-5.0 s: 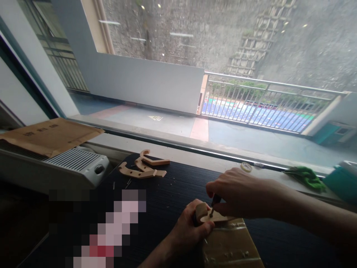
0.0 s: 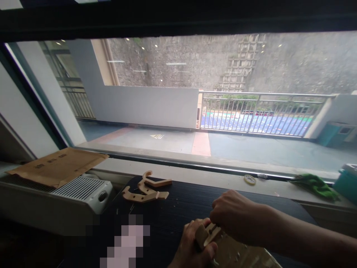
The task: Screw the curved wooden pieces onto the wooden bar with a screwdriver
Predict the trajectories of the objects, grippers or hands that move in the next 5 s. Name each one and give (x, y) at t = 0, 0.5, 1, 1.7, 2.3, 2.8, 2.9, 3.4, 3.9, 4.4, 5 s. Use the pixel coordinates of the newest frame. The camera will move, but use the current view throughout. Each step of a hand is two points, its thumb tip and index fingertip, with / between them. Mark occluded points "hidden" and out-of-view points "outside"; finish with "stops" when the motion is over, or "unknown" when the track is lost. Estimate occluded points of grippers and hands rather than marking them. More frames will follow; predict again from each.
black-handled screwdriver: (224, 220) (232, 219) (240, 217) outside outside outside outside outside outside hidden outside
curved wooden hook: (210, 233) (205, 234) (220, 235) outside outside outside outside outside outside outside outside
tape-wrapped brown block: (240, 253) (243, 254) outside outside outside outside outside outside outside outside outside
left hand: (212, 248)/(212, 224) (212, 244)/(213, 228) outside/(217, 239) outside/(221, 263) outside outside outside outside outside outside outside/(256, 258)
right hand: (224, 222)/(227, 231) (216, 222)/(217, 222) (239, 220)/(239, 227) outside outside outside outside outside outside unknown

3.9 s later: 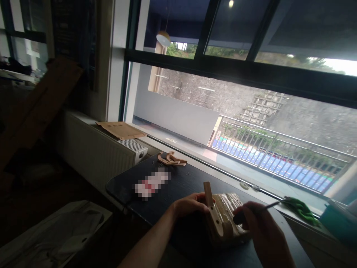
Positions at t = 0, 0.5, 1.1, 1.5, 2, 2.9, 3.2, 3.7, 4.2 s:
black-handled screwdriver: (255, 212) (280, 223) (264, 241) (269, 221) (259, 223) (241, 222) (236, 221) (249, 224) (249, 214)
curved wooden hook: (214, 212) (215, 214) (231, 225) (234, 224) (235, 231) (235, 218) (255, 208) (234, 211) (234, 213)
tape-wrapped brown block: (229, 217) (229, 216) (222, 213) (221, 221) (211, 227) (205, 235) (217, 209) (209, 201) (209, 199)
left hand: (209, 215)/(216, 203) (212, 223)/(218, 209) (229, 207)/(232, 197) (231, 216)/(226, 196) (227, 215)/(216, 200) (222, 217)/(213, 220) (233, 199)/(235, 184) (224, 199)/(223, 183) (225, 200)/(222, 183)
right hand: (243, 210)/(240, 207) (263, 219)/(262, 207) (272, 251)/(262, 234) (269, 224)/(264, 221) (260, 224)/(257, 223) unknown

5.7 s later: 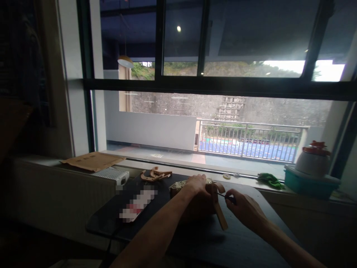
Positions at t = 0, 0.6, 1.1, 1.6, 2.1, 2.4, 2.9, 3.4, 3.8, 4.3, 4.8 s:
black-handled screwdriver: (228, 197) (227, 196) (228, 196) (225, 195) (225, 195) (226, 198) (223, 209) (234, 209) (237, 217) (222, 212) (221, 212)
curved wooden hook: (218, 205) (217, 203) (217, 203) (216, 202) (216, 201) (217, 201) (216, 201) (217, 207) (214, 211) (208, 211) (210, 210)
right hand: (228, 199)/(227, 198) (229, 197)/(229, 199) (228, 196)/(227, 199) (234, 202)/(227, 203) (235, 202)/(226, 200) (225, 199)/(226, 202) (228, 210)/(222, 217) (235, 212)/(227, 212) (239, 218)/(229, 219) (219, 213)/(214, 215) (221, 213)/(214, 215)

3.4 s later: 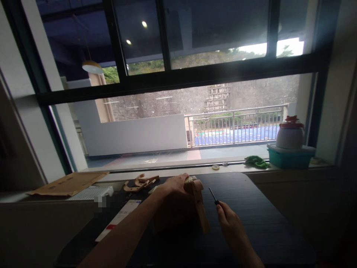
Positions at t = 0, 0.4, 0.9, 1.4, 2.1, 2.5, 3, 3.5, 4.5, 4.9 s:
black-handled screwdriver: (217, 203) (219, 211) (204, 210) (203, 210) (204, 202) (204, 201) (206, 205) (208, 203) (205, 202) (210, 200)
curved wooden hook: (200, 205) (197, 211) (189, 213) (191, 210) (197, 209) stops
tape-wrapped brown block: (176, 206) (176, 206) (172, 206) (172, 205) (173, 209) stops
left hand: (193, 200)/(190, 182) (187, 203)/(194, 182) (183, 203)/(190, 182) (185, 203)/(191, 182) (191, 204)/(192, 187) (190, 205)/(191, 187) (192, 207)/(189, 188) (194, 206)/(189, 188) stops
right hand: (217, 207)/(211, 208) (220, 212)/(214, 214) (200, 212)/(197, 214) (201, 212)/(198, 214) (207, 209)/(200, 203) (211, 205)/(199, 207) (208, 210)/(202, 200) (209, 201)/(210, 203) (217, 208)/(208, 210) (211, 203)/(214, 203)

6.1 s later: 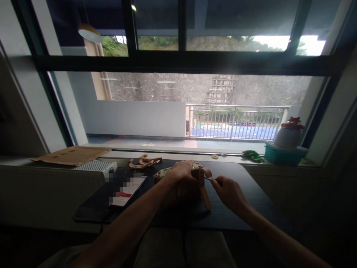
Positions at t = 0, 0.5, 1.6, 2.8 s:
black-handled screwdriver: (213, 180) (208, 178) (210, 175) (212, 173)
left hand: (200, 183)/(195, 168) (200, 180)/(192, 168) (197, 180)/(191, 166) (195, 176)/(190, 167)
right hand: (210, 182)/(214, 185) (214, 183)/(212, 185) (210, 176)/(214, 178) (210, 172)/(212, 175)

